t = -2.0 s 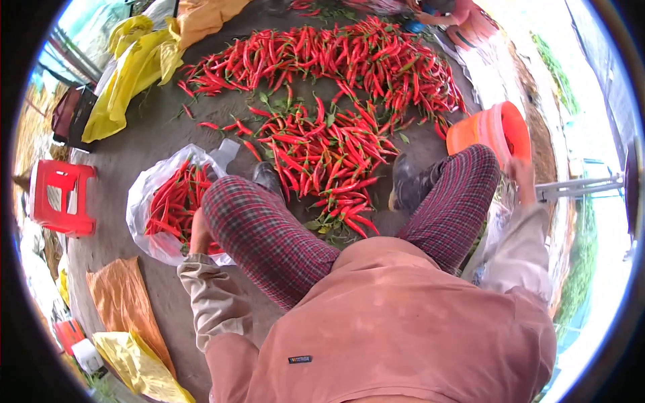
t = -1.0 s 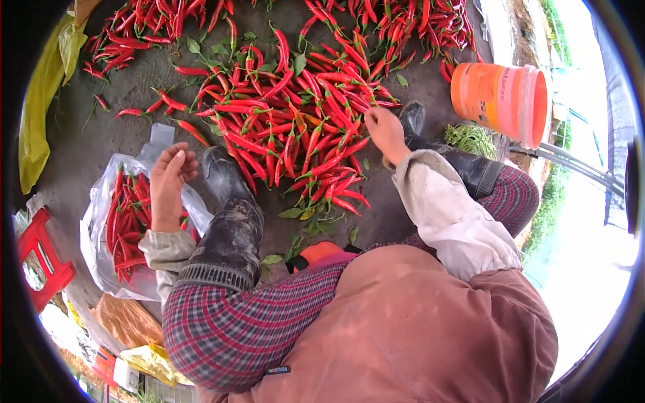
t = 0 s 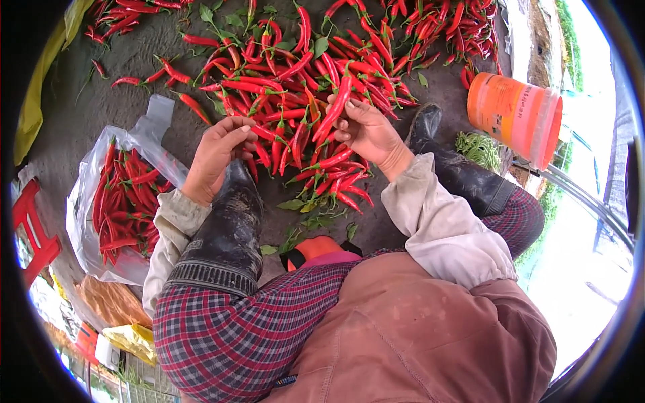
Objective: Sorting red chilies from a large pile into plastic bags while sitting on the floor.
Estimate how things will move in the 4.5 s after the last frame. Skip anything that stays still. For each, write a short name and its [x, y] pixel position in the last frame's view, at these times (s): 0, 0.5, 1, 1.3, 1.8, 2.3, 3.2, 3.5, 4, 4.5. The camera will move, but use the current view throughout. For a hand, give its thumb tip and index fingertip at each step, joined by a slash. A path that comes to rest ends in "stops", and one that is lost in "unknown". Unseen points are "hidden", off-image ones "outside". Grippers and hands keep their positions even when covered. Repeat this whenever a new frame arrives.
bunch of red chilies: [334, 109] [266, 150] [269, 149] [271, 152] [255, 142] [255, 143] [244, 144] [248, 141] [247, 145] [248, 146]
red chili: hidden [334, 71] [345, 89] [277, 119] hidden hidden hidden hidden hidden hidden
red chili: hidden hidden hidden hidden [326, 69] [313, 102] [251, 154] stops
red chili: hidden hidden hidden hidden hidden hidden [333, 77] [336, 78] [313, 102] [277, 120]
left hand: [245, 127]/[252, 125] [254, 134]/[258, 135] [253, 134]/[261, 128] [266, 132]/[271, 126] [250, 134]/[260, 120] [252, 135]/[264, 118] [251, 128]/[254, 130] [255, 128]/[254, 128] [254, 129]/[254, 129] [258, 131]/[260, 125]
right hand: [348, 103]/[331, 100] [343, 97]/[347, 89] [352, 98]/[342, 108] [293, 142]/[294, 141] [329, 84]/[333, 85] [321, 112]/[310, 115] [356, 78]/[361, 73] [347, 85]/[355, 80] [333, 117]/[328, 126] [293, 142]/[296, 146]

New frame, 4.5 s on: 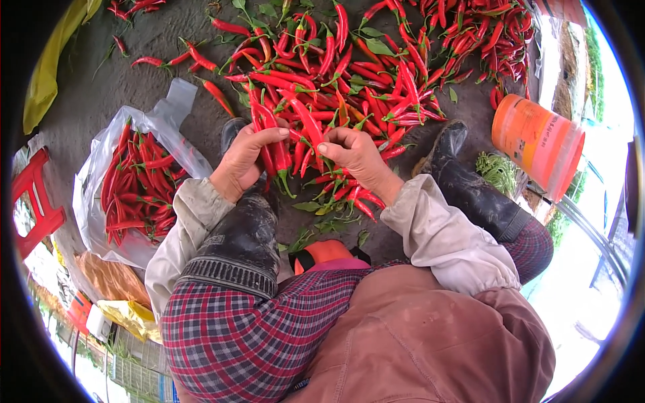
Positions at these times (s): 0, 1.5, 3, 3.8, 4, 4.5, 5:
bunch of red chilies: [273, 144] [276, 132] [581, 187] hidden hidden hidden hidden
bunch of red chilies: hidden hidden hidden [402, 125] [408, 119] [356, 129] [374, 136]
left hand: [285, 130]/[288, 123] [271, 114]/[289, 120] [282, 117]/[288, 117] [277, 127]/[287, 124] [278, 126]/[287, 123] [293, 126]/[303, 126] [284, 123]/[294, 124]
right hand: [320, 146]/[322, 149] [261, 154]/[279, 113] [595, 206]/[597, 197] [408, 115]/[409, 100] [414, 117]/[417, 112] [375, 116]/[371, 121] [376, 116]/[376, 119]

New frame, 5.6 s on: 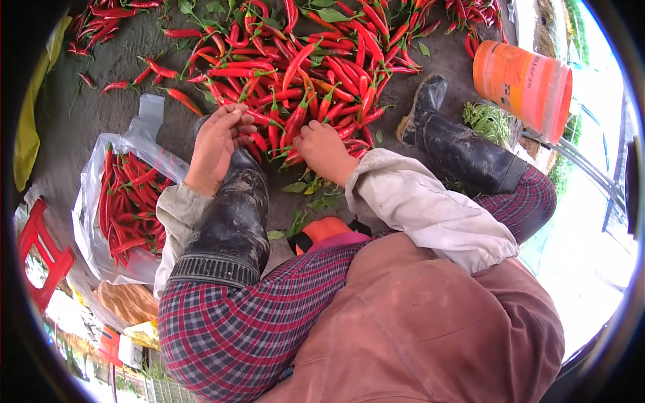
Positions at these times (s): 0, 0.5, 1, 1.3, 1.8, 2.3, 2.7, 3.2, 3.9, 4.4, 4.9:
bunch of red chilies: [296, 121] [381, 93] [379, 96] [375, 106] [351, 102] [301, 112] [429, 65] hidden hidden hidden hidden
long red chili: hidden [332, 96] [328, 79] [311, 84] [291, 103] [278, 105] hidden hidden hidden hidden hidden
bunch of orange-red chilies: hidden hidden hidden hidden hidden hidden hidden hidden [331, 91] [385, 90] [306, 82]
left hand: [235, 112]/[245, 108] [234, 113]/[243, 108] [236, 113]/[245, 108] [241, 112]/[250, 109] [258, 119]/[265, 126] [265, 122]/[268, 135] [255, 134]/[260, 130] [251, 122]/[255, 119] [246, 123]/[252, 122] [245, 120]/[250, 119] [241, 120]/[247, 118]
right hand: [307, 152]/[306, 145] [372, 77]/[370, 77] [376, 78]/[370, 78] [370, 78]/[366, 85] [347, 76]/[337, 82] [294, 93]/[290, 96] [428, 74]/[420, 71] [416, 148]/[405, 147] [346, 105]/[348, 104] [371, 88]/[375, 90] [303, 91]/[318, 86]

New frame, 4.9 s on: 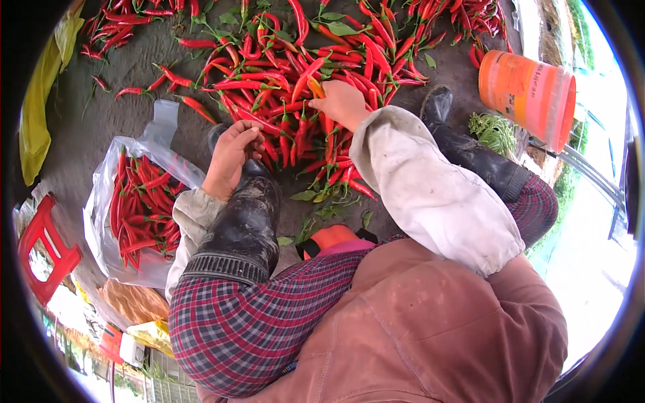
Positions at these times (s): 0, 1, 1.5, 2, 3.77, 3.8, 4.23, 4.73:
bunch of orange-red chilies: [317, 93] [313, 158] [394, 99] [553, 130] hidden hidden hidden hidden
bunch of orange-red chilies: hidden hidden hidden hidden [317, 161] [315, 161] [386, 105] [326, 116]
left hand: [255, 128]/[261, 126] [186, 151]/[191, 146] [180, 156]/[184, 151] [116, 217]/[120, 214] [205, 271]/[202, 235] [207, 272]/[204, 238] [225, 265]/[218, 240] [263, 219]/[257, 204]
right hand: [314, 101]/[329, 96] [320, 145]/[320, 142] [389, 90]/[381, 87] [568, 117]/[565, 115] [330, 151]/[331, 148] [329, 152]/[329, 149] [376, 116]/[372, 113] [335, 128]/[340, 122]

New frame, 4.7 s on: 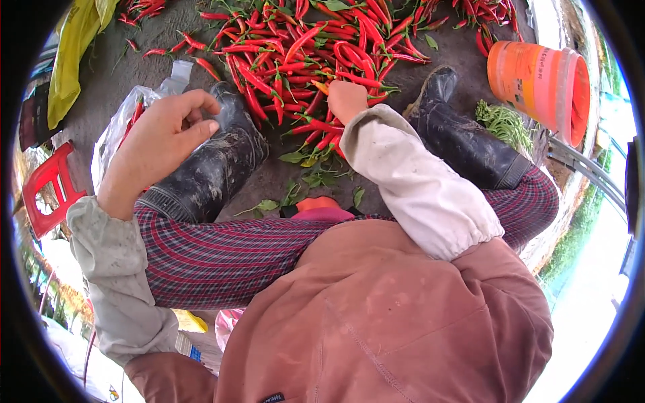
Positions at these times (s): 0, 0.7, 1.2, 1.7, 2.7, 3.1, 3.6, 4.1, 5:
bunch of orange-red chilies: [322, 89] [313, 86] [569, 93] hidden hidden hidden hidden hidden hidden
bunch of red chilies: hidden hidden hidden hidden [339, 99] [352, 110] [332, 104] [295, 103] [260, 97]
left hand: [212, 127]/[212, 117] [214, 123]/[215, 102] [244, 119]/[247, 102] [256, 115]/[258, 97] [301, 108]/[299, 104] [307, 98]/[319, 86] [319, 84]/[321, 79] [305, 82]/[293, 81] [275, 84]/[270, 81]
right hand: [330, 100]/[336, 96] [321, 97]/[320, 93] [571, 73]/[570, 71] [421, 61]/[424, 57] [350, 94]/[336, 101] [369, 93]/[346, 94] [341, 101]/[333, 92] [365, 139]/[364, 138] [314, 116]/[315, 116]

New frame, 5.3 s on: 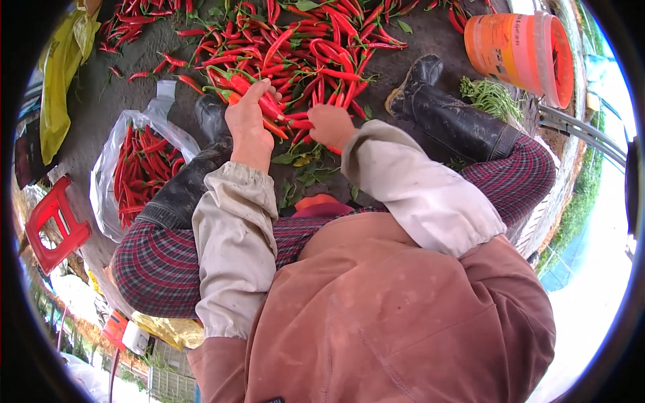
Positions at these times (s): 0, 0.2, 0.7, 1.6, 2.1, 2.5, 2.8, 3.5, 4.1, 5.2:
bunch of red chilies: [256, 99] [267, 94] [262, 88] [252, 89] [249, 94] [279, 103] [303, 106] [507, 80] hidden hidden
left hand: [267, 81]/[264, 81] [281, 79]/[279, 79] [276, 71]/[276, 65] [259, 68]/[246, 66] [255, 75]/[242, 74] [283, 83]/[284, 82] [310, 89]/[310, 82] [314, 85]/[318, 86] [277, 93]/[278, 93] [298, 95]/[298, 93]
right hand: [314, 123]/[316, 116] [325, 81]/[321, 73] [284, 95]/[283, 81] [368, 132]/[367, 128] [317, 89]/[316, 87] [341, 87]/[336, 94] [322, 114]/[321, 109] [515, 55]/[505, 53] [415, 45]/[413, 47] [353, 54]/[354, 57]

